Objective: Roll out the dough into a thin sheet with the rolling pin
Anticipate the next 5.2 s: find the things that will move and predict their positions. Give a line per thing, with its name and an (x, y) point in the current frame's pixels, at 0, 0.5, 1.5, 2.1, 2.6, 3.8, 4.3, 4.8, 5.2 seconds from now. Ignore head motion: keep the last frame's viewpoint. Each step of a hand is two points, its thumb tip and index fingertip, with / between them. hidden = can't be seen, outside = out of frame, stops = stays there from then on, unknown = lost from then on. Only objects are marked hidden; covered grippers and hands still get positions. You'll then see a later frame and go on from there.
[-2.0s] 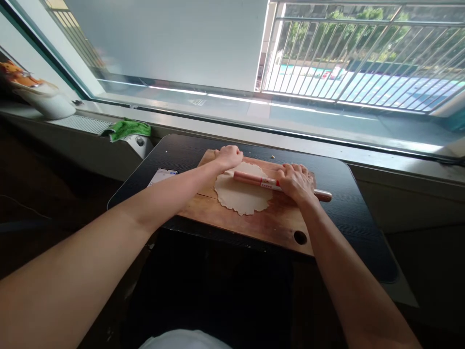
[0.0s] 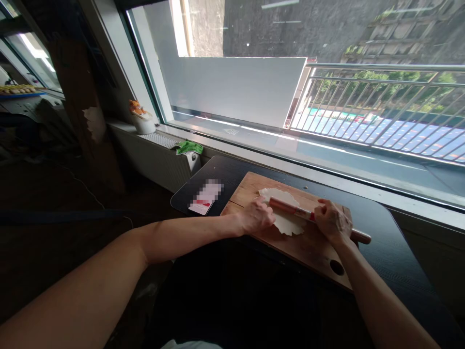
left hand: (265, 218)/(266, 221) (294, 203)/(296, 194) (298, 202)/(295, 193) (297, 196)/(293, 187) (232, 185)/(235, 174) (299, 196)/(293, 188) (301, 196)/(295, 184) (301, 192)/(293, 182) (296, 193)/(292, 184)
right hand: (319, 206)/(317, 202) (318, 207)/(315, 200) (308, 204)/(309, 196) (309, 201)/(311, 195) (309, 196)/(316, 191) (311, 201)/(313, 200) (313, 202)/(315, 199) unknown

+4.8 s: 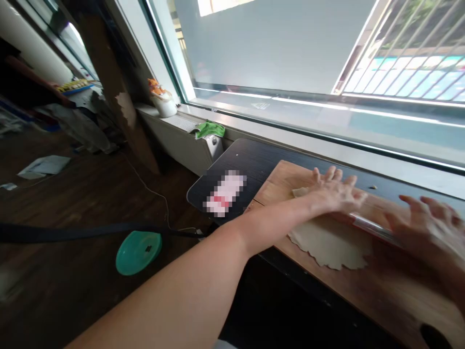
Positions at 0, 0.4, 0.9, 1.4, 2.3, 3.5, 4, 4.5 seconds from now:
wooden rolling pin: (392, 236) (392, 237) (394, 235) (393, 232) (387, 239) (362, 224) (365, 223) (371, 218)
left hand: (370, 198)/(354, 178) (358, 197)/(352, 180) (362, 191)/(361, 175) (362, 185)/(363, 170) (299, 191)/(296, 193) (346, 193)/(339, 178) (348, 193)/(343, 176) (348, 189)/(343, 172)

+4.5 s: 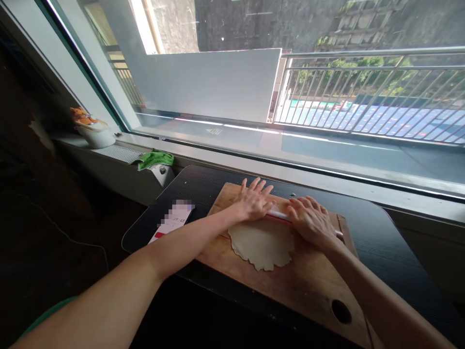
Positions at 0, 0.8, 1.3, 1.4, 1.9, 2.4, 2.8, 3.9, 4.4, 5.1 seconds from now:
wooden rolling pin: (292, 221) (295, 217) (290, 212) (290, 216) (291, 218) (293, 219) (291, 213) (311, 223) (310, 223) (309, 228)
flat sheet of dough: (262, 239) (262, 239) (262, 239) (262, 239) (262, 239) (262, 239) (262, 239) (258, 232) (256, 228) (264, 245)
left hand: (273, 202)/(270, 188) (273, 195)/(267, 184) (271, 191)/(263, 181) (272, 195)/(264, 185) (272, 196)/(264, 187) (271, 195)/(266, 183) (270, 181)/(261, 172) (246, 202)/(240, 204) (243, 202)/(239, 194) (245, 217)/(239, 194)
right hand: (290, 207)/(288, 202) (290, 199)/(292, 195) (292, 195)/(296, 187) (292, 198)/(295, 191) (293, 200)/(296, 193) (292, 203)/(293, 197) (292, 193)/(296, 190) (325, 217)/(324, 220) (325, 220)/(321, 221) (328, 226)/(324, 226)

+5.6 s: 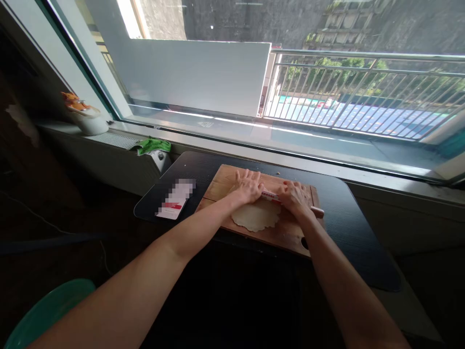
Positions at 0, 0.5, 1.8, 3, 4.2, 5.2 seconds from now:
wooden rolling pin: (280, 199) (278, 200) (279, 193) (281, 196) (280, 190) (278, 189)
left hand: (262, 181)/(261, 169) (260, 183)/(260, 176) (261, 174)/(258, 165) (263, 178)/(260, 168) (260, 165)/(259, 158) (260, 168)/(256, 163)
right hand: (282, 187)/(282, 185) (281, 189)/(283, 181) (280, 178)/(285, 172) (278, 183)/(279, 176) (279, 173)/(283, 168) (278, 178)/(279, 171)

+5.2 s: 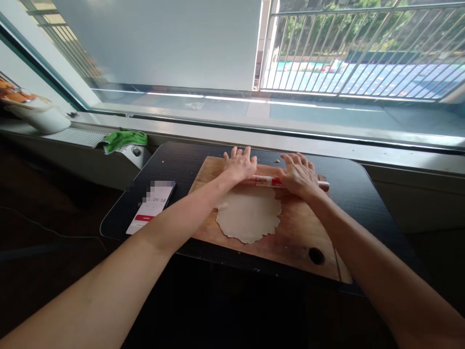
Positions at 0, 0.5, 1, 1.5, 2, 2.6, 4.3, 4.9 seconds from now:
wooden rolling pin: (279, 182) (279, 185) (281, 185) (283, 190) (283, 192) (283, 185) hidden (277, 206)
flat sheet of dough: (248, 211) (248, 211) (248, 211) (248, 211) (248, 211) (248, 211) (238, 206) (240, 209)
left hand: (255, 158)/(251, 150) (257, 161)/(251, 153) (257, 161)/(253, 152) (259, 164)/(254, 154) (259, 167)/(255, 156) (258, 163)/(257, 151) (210, 198)/(206, 172) (256, 189)/(254, 175)
right hand: (279, 169)/(280, 158) (279, 169)/(281, 162) (279, 170)/(278, 167) (283, 172)/(280, 173) (281, 176)/(280, 168) (279, 175)/(279, 165) unknown

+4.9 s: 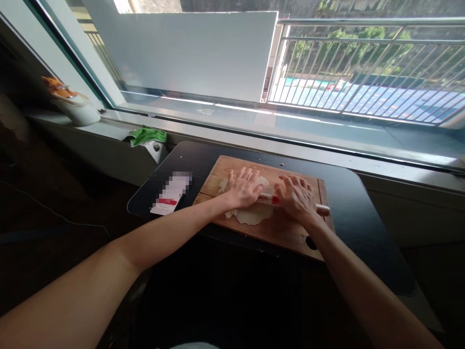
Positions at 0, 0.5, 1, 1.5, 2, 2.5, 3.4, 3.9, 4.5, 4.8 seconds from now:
wooden rolling pin: (280, 202) (281, 203) (283, 202) (283, 201) (286, 198) (288, 194) (285, 200) (286, 195) (285, 187) (288, 184)
left hand: (263, 185)/(261, 173) (262, 174)/(259, 165) (263, 179)/(261, 167) (261, 179)/(261, 167) (263, 172)/(261, 161) (262, 170)/(261, 160) (260, 168)/(261, 158) (261, 165)/(262, 154) (262, 155)/(264, 145) (268, 159)/(275, 153)
right hand: (278, 184)/(281, 177) (279, 180)/(280, 173) (281, 183)/(284, 171) (283, 185)/(285, 174) (281, 179)/(284, 171) (280, 178)/(282, 171) (279, 179)/(280, 172) (279, 176)/(280, 170) (280, 168)/(284, 165) (283, 164)/(290, 163)

